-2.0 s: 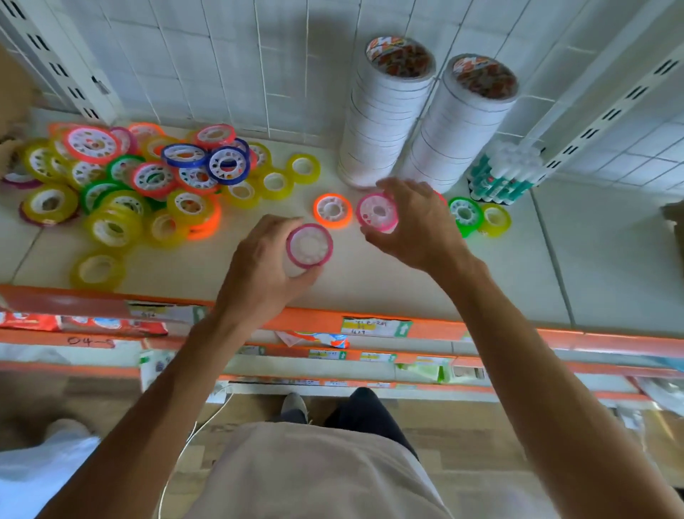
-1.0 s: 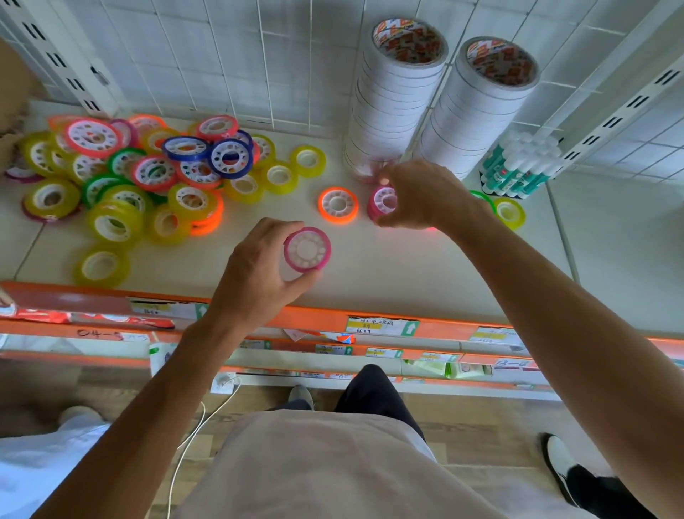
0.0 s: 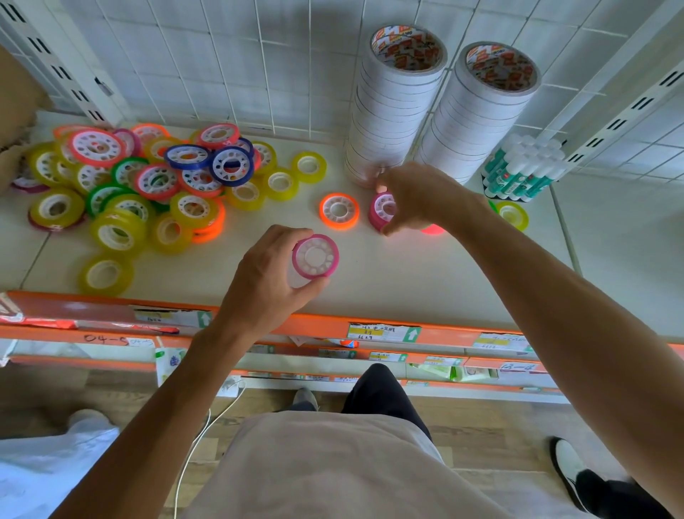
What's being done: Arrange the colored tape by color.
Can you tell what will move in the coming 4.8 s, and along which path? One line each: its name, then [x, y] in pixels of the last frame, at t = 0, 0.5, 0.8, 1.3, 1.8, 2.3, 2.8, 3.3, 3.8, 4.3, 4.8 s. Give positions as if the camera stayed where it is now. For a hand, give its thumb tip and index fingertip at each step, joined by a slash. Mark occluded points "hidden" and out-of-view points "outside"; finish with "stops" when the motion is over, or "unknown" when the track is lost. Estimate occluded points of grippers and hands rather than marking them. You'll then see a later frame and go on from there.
pink tape roll: [315, 257] [320, 256] [332, 251] [391, 202] [393, 200] [394, 203] stops
left hand: [325, 283]/[309, 235] [331, 283]/[315, 235] [342, 277]/[328, 231] [404, 229]/[383, 191] [409, 224]/[385, 192] [410, 227]/[386, 194] [410, 227]/[386, 195] [408, 232]/[385, 193] [362, 271]/[347, 226] [197, 274]/[190, 234] [124, 255]/[107, 216]
right hand: [381, 239]/[386, 199] [384, 237]/[392, 201] [383, 243]/[387, 190] [425, 267]/[436, 219] [431, 279]/[436, 240] [437, 288]/[440, 256] [441, 291]/[443, 261] [440, 293]/[441, 262] [403, 289]/[400, 255] [244, 269]/[247, 238] [170, 224]/[191, 215]

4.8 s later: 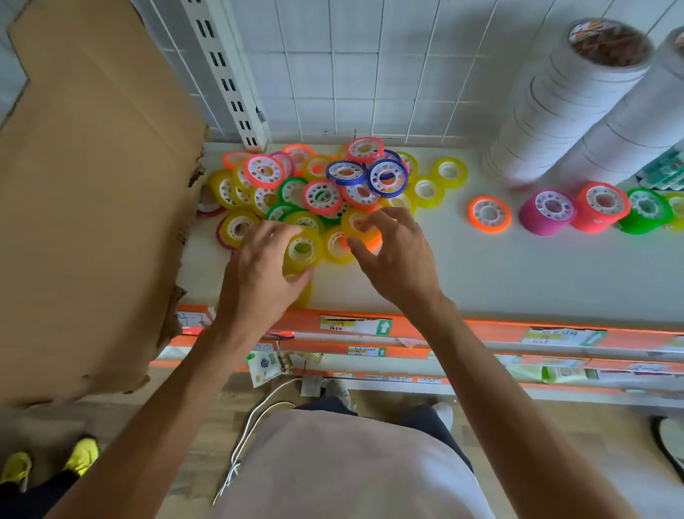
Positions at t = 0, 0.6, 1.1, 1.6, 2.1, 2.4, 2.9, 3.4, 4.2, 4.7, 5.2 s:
yellow tape roll: [360, 223] [386, 241] [563, 265] outside outside [683, 206] [676, 212] [674, 212] hidden hidden hidden
yellow tape roll: [301, 248] [322, 244] [507, 262] [646, 270] [646, 277] [646, 279] [646, 280] [646, 279] outside outside outside
left hand: [309, 268]/[296, 234] [330, 265]/[319, 220] [510, 293]/[512, 237] [661, 291]/[649, 247] [663, 296]/[651, 259] [663, 296]/[652, 260] [664, 300]/[654, 262] [665, 300]/[655, 261] outside outside outside
right hand: [349, 238]/[360, 227] [371, 256]/[398, 224] [550, 287]/[581, 241] outside outside [683, 222]/outside [675, 236]/[678, 193] [671, 237]/[679, 203] outside outside outside

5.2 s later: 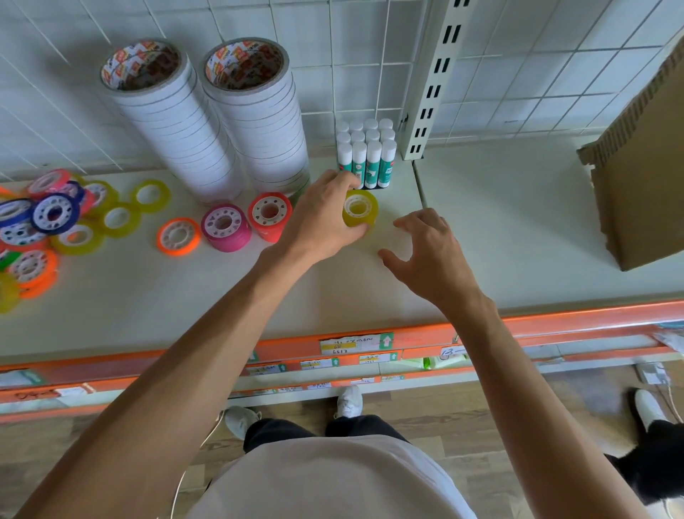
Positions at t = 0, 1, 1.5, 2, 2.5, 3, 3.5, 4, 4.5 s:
yellow tape roll: [5, 292] [5, 292] [5, 292] [5, 292] [1, 292] [79, 285] [244, 268] [362, 210] [359, 203]
yellow tape roll: outside outside outside outside outside outside [178, 263] [283, 254] [287, 259]
left hand: [368, 228]/[355, 187] [259, 294]/[254, 252] [65, 332]/[55, 297] outside outside [15, 305]/outside [186, 288]/[178, 239] [289, 276]/[283, 229] [296, 280]/[288, 234]
right hand: [383, 253]/[399, 223] [296, 287]/[301, 243] [128, 318]/[127, 276] [7, 329]/[4, 282] outside [66, 311]/[71, 263] [229, 288]/[248, 243] [347, 227]/[371, 190] [345, 217]/[369, 184]

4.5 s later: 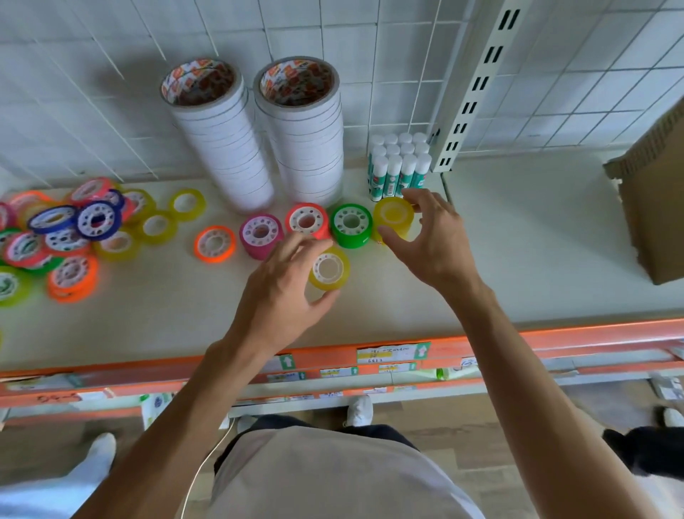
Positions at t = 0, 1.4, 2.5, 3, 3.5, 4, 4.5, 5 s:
yellow tape roll: [328, 269] [393, 210] stops
left hand: [336, 289]/[329, 244] [404, 229]/[388, 196] [408, 228]/[388, 191] [407, 231]/[387, 197] [361, 274]/[356, 222] [225, 319]/[217, 270] outside [60, 230]/[47, 207]
right hand: [381, 228]/[404, 196] [419, 270]/[429, 240] [421, 281]/[430, 255] [421, 284]/[430, 258] [396, 281]/[405, 248] [252, 302]/[252, 257] [83, 303]/[89, 259] [77, 236]/[91, 196]

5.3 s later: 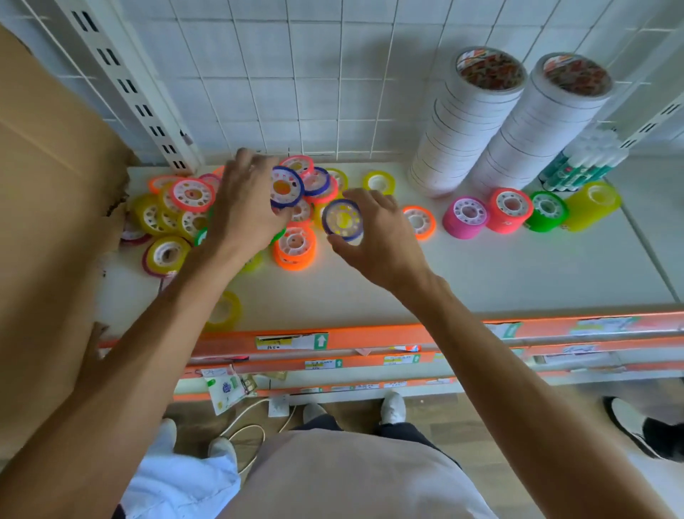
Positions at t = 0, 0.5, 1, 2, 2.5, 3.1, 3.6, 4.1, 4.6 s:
blue tape roll: [283, 186] [431, 267] [417, 256] [428, 260] stops
blue tape roll: [343, 219] [480, 272] [472, 259] [471, 264] [443, 263] [428, 258] stops
left hand: [294, 211]/[277, 167] [447, 298]/[427, 253] [428, 276]/[410, 245] [438, 279]/[416, 246] [412, 287]/[406, 257] [408, 282]/[396, 253] [404, 284]/[393, 256] [406, 290]/[392, 261] [392, 292]/[382, 264]
right hand: [333, 239]/[347, 198] [465, 287]/[488, 243] [464, 274]/[479, 234] [461, 278]/[485, 250] [434, 280]/[454, 244] [414, 277]/[435, 233] [415, 277]/[431, 233] [417, 282]/[435, 235] [428, 282]/[440, 256]

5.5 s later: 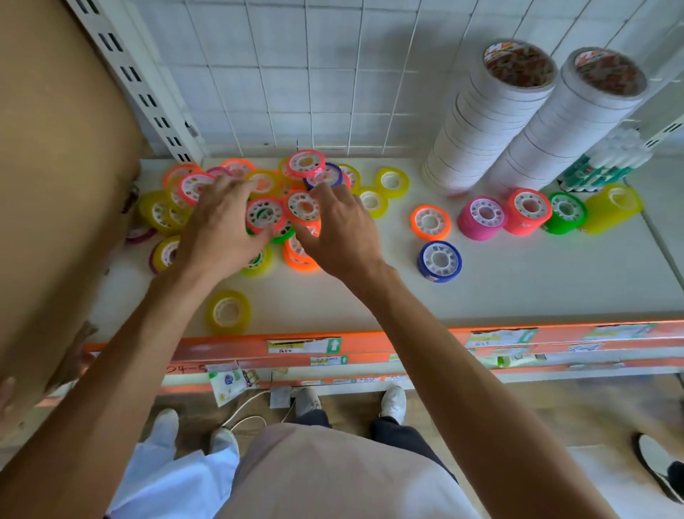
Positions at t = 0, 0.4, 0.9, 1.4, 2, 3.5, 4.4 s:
coral red tape roll: [265, 215] [266, 215] [294, 242] [360, 253] [409, 256] [511, 261] [499, 275]
coral red tape roll: [303, 205] [302, 206] [364, 245] [430, 246] [460, 260] [557, 257] [543, 204]
left hand: [271, 227]/[255, 185] [286, 227]/[267, 187] [308, 268]/[295, 218] [375, 280]/[363, 226] [422, 282]/[411, 227] [529, 287]/[512, 239] [522, 299]/[496, 250]
right hand: [296, 224]/[315, 190] [287, 219]/[305, 187] [348, 265]/[364, 225] [412, 265]/[431, 227] [443, 278]/[481, 222] [551, 275]/[560, 238] [529, 212]/[560, 179]

